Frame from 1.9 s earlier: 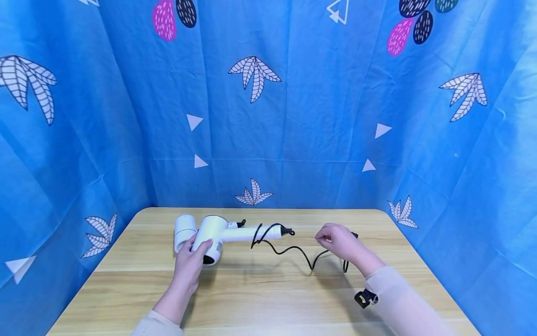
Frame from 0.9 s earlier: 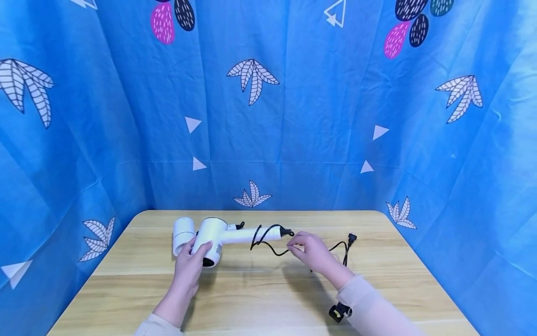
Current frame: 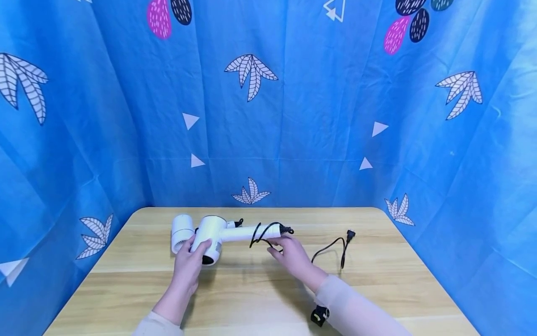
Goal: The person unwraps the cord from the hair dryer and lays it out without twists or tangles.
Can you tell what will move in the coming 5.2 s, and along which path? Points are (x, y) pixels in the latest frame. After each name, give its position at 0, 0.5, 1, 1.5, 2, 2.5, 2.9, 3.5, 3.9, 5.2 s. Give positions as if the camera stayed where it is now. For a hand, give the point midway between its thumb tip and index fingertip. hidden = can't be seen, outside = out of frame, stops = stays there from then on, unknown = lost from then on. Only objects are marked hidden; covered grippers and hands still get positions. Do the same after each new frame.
black power cord with plug: (309, 262) (309, 262) (308, 256) (305, 257) (304, 254) (308, 246) (308, 247) (305, 259) (304, 267) (300, 268)
right hand: (264, 246) (264, 250) (265, 253) (272, 240) (280, 219) (282, 210) (281, 211) (277, 230) (270, 243) (265, 247)

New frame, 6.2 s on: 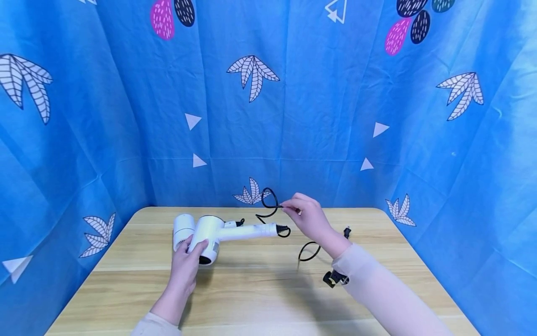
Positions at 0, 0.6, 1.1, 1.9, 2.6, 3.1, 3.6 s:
white long-handled hair dryer: (216, 235) (214, 234) (210, 234) (199, 236) (181, 240) (162, 246) (148, 253)
left hand: (195, 237) (193, 237) (190, 236) (177, 238) (157, 242) (138, 248) (123, 255)
right hand: (278, 209) (287, 211) (295, 222) (309, 235) (320, 237) (327, 239) (333, 239)

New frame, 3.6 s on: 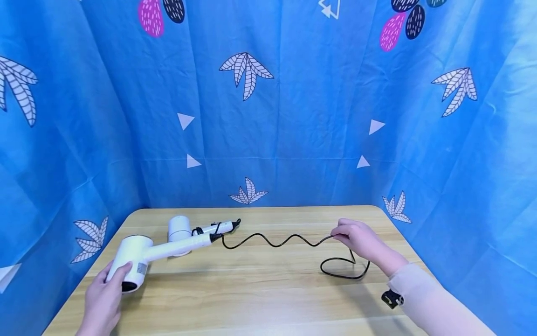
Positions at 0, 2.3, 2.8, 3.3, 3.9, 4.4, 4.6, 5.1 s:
white long-handled hair dryer: (142, 257) (120, 280) stops
black power cord with plug: (315, 245) (320, 268) (320, 268) (319, 275) stops
left hand: (115, 259) (85, 283) (85, 285) (85, 286) (85, 287) (88, 288) stops
right hand: (330, 238) (341, 259) (345, 262) (351, 266) (354, 267) (357, 263) (359, 262) (365, 263)

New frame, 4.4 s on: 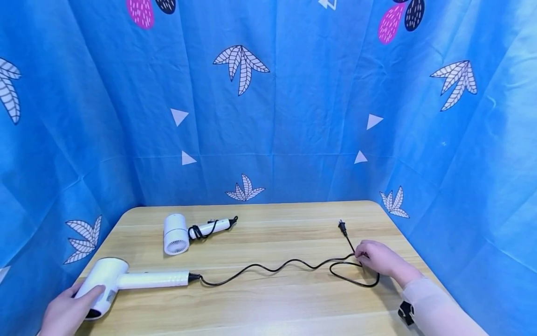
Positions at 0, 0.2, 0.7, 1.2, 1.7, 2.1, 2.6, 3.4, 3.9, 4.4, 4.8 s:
black power cord with plug: (315, 268) (315, 268) (315, 268) (316, 267) (316, 256) (318, 245) (320, 251) (320, 273) (319, 281) stops
right hand: (354, 260) (357, 258) (363, 259) (363, 248) (363, 227) (367, 216) (379, 225) (387, 259) (386, 276) (382, 275) (377, 267)

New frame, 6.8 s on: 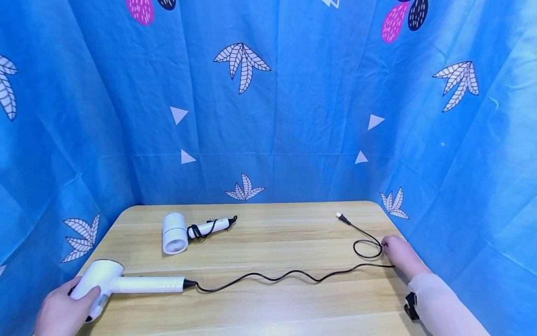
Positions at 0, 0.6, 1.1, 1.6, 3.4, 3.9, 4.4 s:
left hand: (77, 290) (80, 288) (79, 288) (79, 290) (94, 269) stops
right hand: (382, 250) (391, 239) (398, 235) (398, 246) (379, 232) unknown

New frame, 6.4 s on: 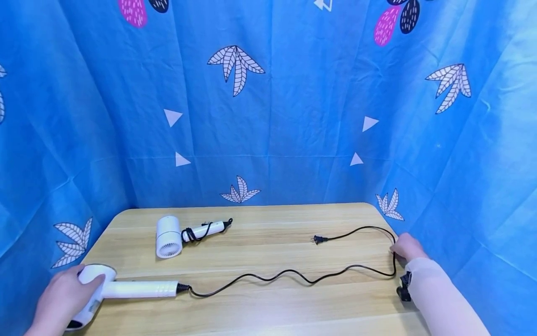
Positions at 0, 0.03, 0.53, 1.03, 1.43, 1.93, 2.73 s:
left hand: (85, 278) (85, 278) (93, 269) (118, 253) (139, 244) (161, 240) (184, 237)

